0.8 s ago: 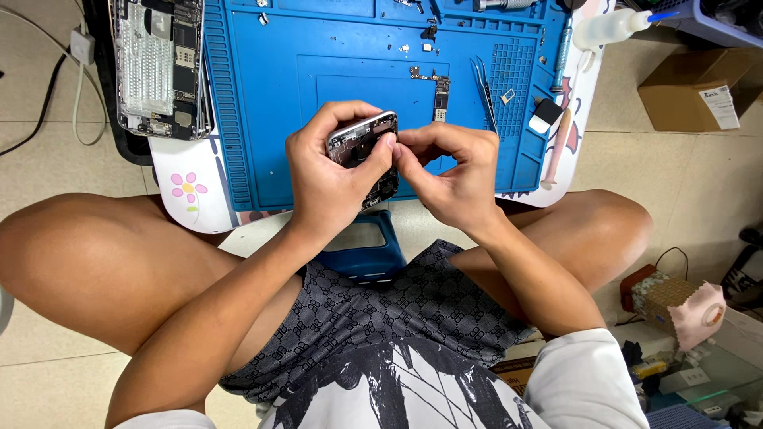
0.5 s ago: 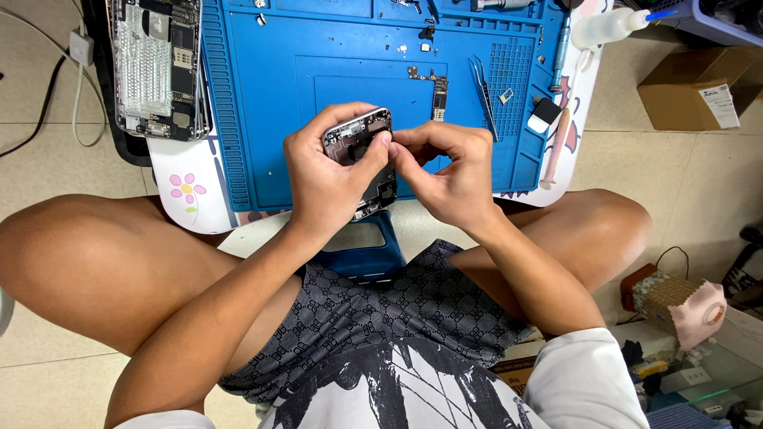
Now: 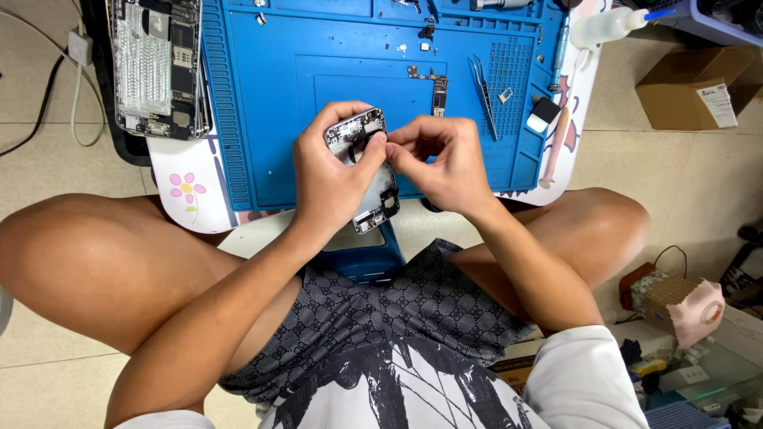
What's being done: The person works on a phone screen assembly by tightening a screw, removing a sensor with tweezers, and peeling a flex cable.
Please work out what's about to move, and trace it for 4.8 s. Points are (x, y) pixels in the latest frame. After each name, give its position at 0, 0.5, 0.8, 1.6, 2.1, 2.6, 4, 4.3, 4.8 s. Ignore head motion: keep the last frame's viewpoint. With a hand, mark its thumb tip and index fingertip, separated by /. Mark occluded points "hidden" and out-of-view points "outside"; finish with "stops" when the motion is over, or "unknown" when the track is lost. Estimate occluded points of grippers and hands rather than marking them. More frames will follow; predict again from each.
open silver phone housing: (365, 169) (364, 171) (370, 170) (388, 172) (392, 180) (390, 180) (381, 169) (367, 166) (365, 168)
left hand: (375, 136)/(371, 110) (378, 136)/(376, 106) (385, 136)/(380, 108) (375, 129)/(399, 94) (398, 146)/(397, 99) (400, 156)/(402, 100) (403, 166)/(403, 100) (381, 141)/(391, 105) (382, 143)/(387, 121)
right hand: (389, 147)/(386, 143) (390, 149)/(388, 146) (397, 151)/(395, 146) (398, 144)/(395, 143) (400, 155)/(396, 154) (400, 153)/(398, 154) (398, 144)/(399, 143) (395, 147)/(394, 144) (396, 151)/(391, 150)

